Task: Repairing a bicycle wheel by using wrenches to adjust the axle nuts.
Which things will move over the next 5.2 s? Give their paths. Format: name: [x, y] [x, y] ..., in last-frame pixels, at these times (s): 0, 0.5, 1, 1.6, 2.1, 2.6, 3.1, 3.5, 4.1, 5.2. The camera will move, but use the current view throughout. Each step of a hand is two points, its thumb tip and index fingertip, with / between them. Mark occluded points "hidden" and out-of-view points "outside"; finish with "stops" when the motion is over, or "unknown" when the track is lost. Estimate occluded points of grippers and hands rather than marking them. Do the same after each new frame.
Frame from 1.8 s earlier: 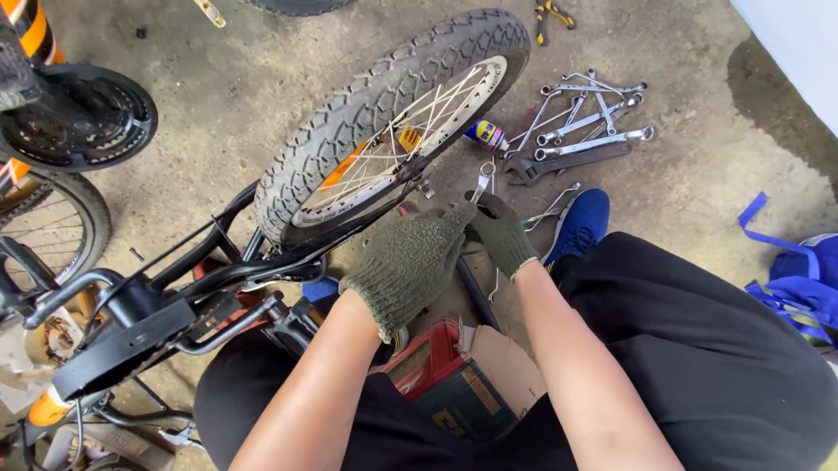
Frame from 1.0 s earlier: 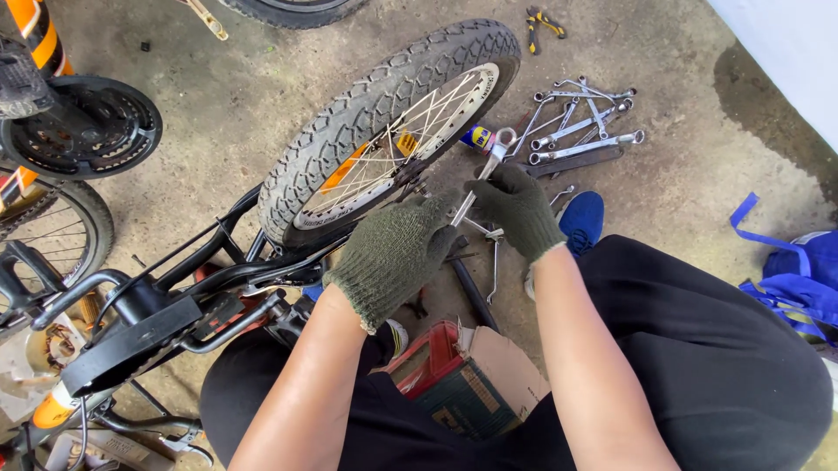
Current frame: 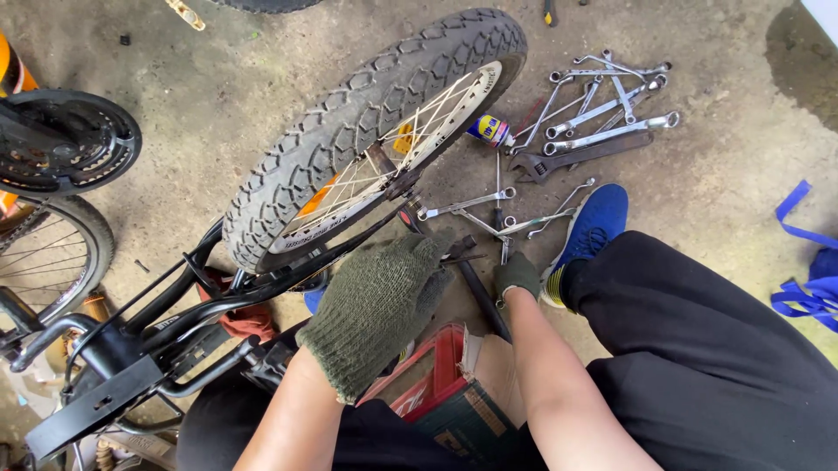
silver offset ring wrench: [504, 255] [530, 294] outside hidden hidden [403, 465] outside [369, 438] [423, 325] hidden
left hand: [438, 280]/[449, 236] [420, 258]/[433, 216] [357, 262]/[374, 223] [371, 288]/[393, 252] [351, 281]/[358, 232] [230, 349]/[241, 268] [312, 246]/[232, 196] [311, 260]/[264, 210] [317, 265]/[263, 208] [286, 265]/[261, 210]
right hand: [496, 267]/[503, 265] [517, 255]/[523, 252] [532, 268]/[535, 246] [496, 292]/[486, 244] [513, 254]/[512, 229] [503, 229]/[511, 201] [490, 224]/[491, 197] [501, 203]/[499, 185] [504, 208]/[505, 197] [422, 282]/[414, 309]

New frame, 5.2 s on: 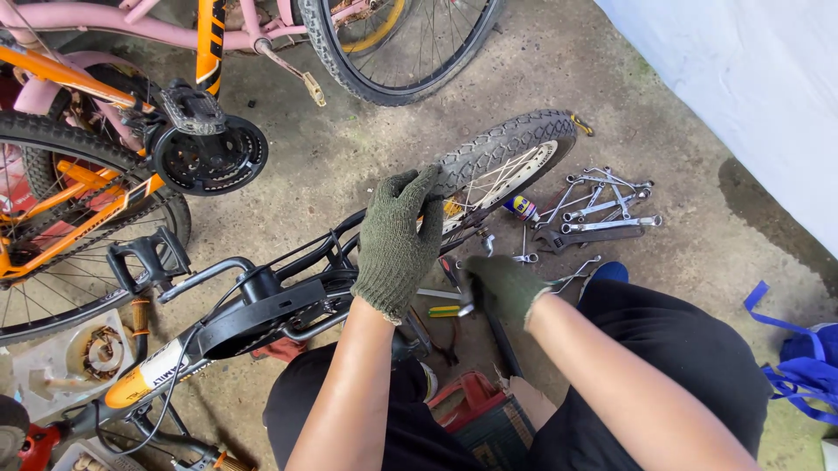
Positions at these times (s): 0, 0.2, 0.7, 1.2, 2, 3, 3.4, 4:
silver offset ring wrench: [479, 275] [507, 258] [522, 232] [500, 246] [485, 254] [522, 230] [515, 234] [454, 280]
right hand: [473, 265]/[467, 280] [508, 291]/[490, 250] [535, 264]/[535, 255] [501, 265]/[505, 258] [483, 235]/[484, 234] [493, 227]/[519, 221] [509, 236]/[509, 227] [458, 278]/[454, 276]

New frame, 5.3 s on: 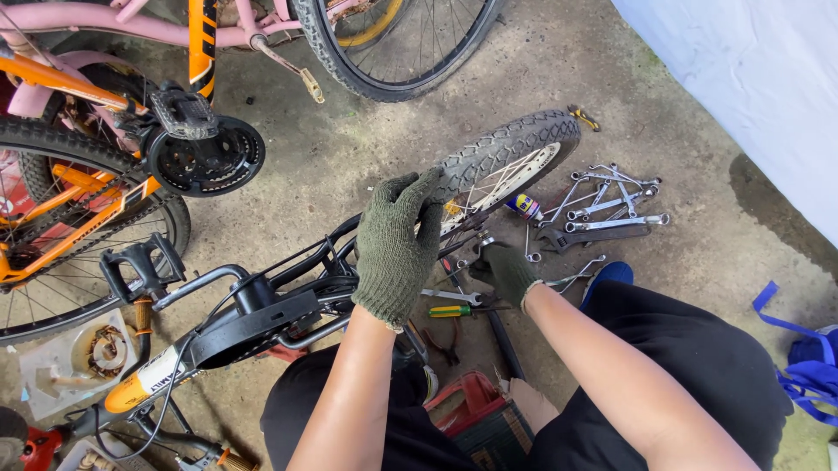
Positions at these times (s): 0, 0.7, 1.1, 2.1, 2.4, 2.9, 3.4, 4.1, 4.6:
silver offset ring wrench: [473, 258] [453, 274] [453, 274] [516, 236] [485, 248] [455, 272] [502, 247] [487, 244] [456, 271]
right hand: [483, 249]/[475, 249] [457, 282]/[466, 269] [474, 271]/[473, 252] [484, 240]/[490, 238] [488, 248]/[475, 253] [465, 283]/[466, 287] [468, 242]/[477, 241] [494, 241]/[481, 247] [460, 276]/[458, 279]

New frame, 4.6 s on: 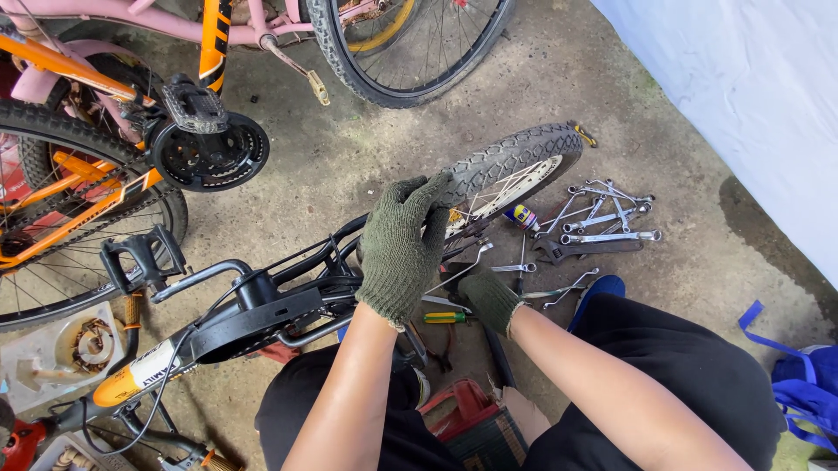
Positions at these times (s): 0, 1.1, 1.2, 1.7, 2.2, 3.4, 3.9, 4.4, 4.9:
silver offset ring wrench: [458, 275] [491, 247] [486, 252] [459, 274] [514, 239] [462, 275] [526, 235] [475, 260] [459, 281]
right hand: [462, 279]/[459, 283] [499, 233]/[488, 251] [499, 240]/[480, 258] [458, 289]/[462, 291] [519, 222]/[512, 230] [470, 277]/[466, 266] [533, 215]/[526, 231] [494, 231]/[501, 229] [480, 269]/[478, 264]

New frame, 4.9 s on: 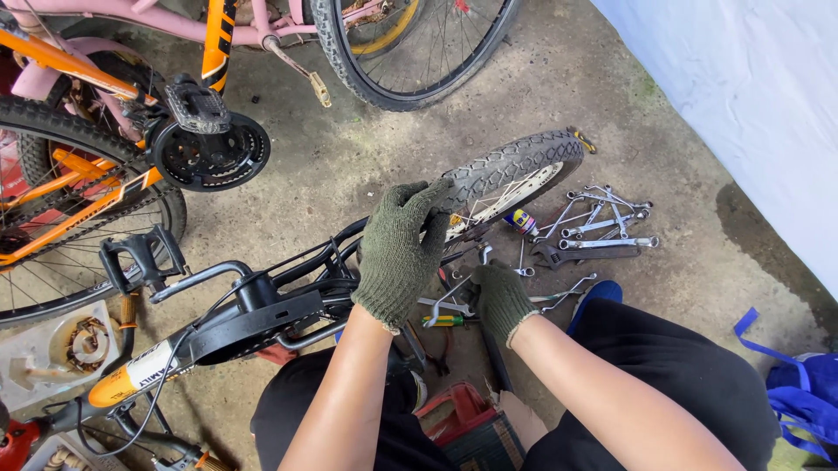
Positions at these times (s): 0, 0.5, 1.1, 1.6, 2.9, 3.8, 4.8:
silver offset ring wrench: [458, 285] [513, 246] [464, 273] [512, 246] [456, 277] [541, 237] [490, 260]
right hand: [480, 273]/[477, 269] [518, 234]/[514, 242] [461, 288]/[461, 268] [473, 251]/[501, 232] [449, 282]/[465, 290] [573, 201]/[604, 204] [499, 262]/[485, 268]

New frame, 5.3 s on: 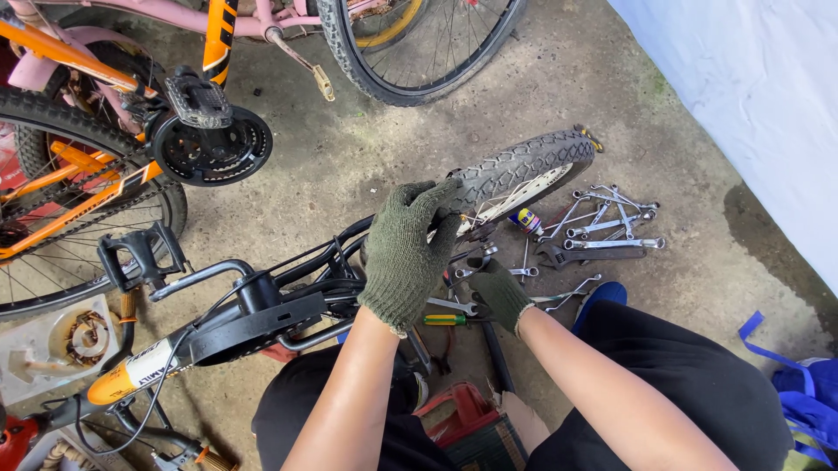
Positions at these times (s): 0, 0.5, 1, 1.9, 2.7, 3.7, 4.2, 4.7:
silver offset ring wrench: [478, 263] [478, 262] [461, 287] [475, 263] [539, 241] [475, 283] [520, 270] [523, 259]
left hand: [458, 220]/[455, 183] [457, 220]/[454, 182] [452, 222]/[450, 180] [454, 224]/[452, 180] [445, 226]/[440, 172] [459, 213]/[444, 177] stops
right hand: [474, 281]/[466, 264] [438, 264]/[448, 269] [457, 272]/[451, 293] [475, 273]/[472, 238] [564, 219]/[570, 225] [426, 321]/[434, 336] [533, 313]/[538, 317] [549, 278]/[542, 270]

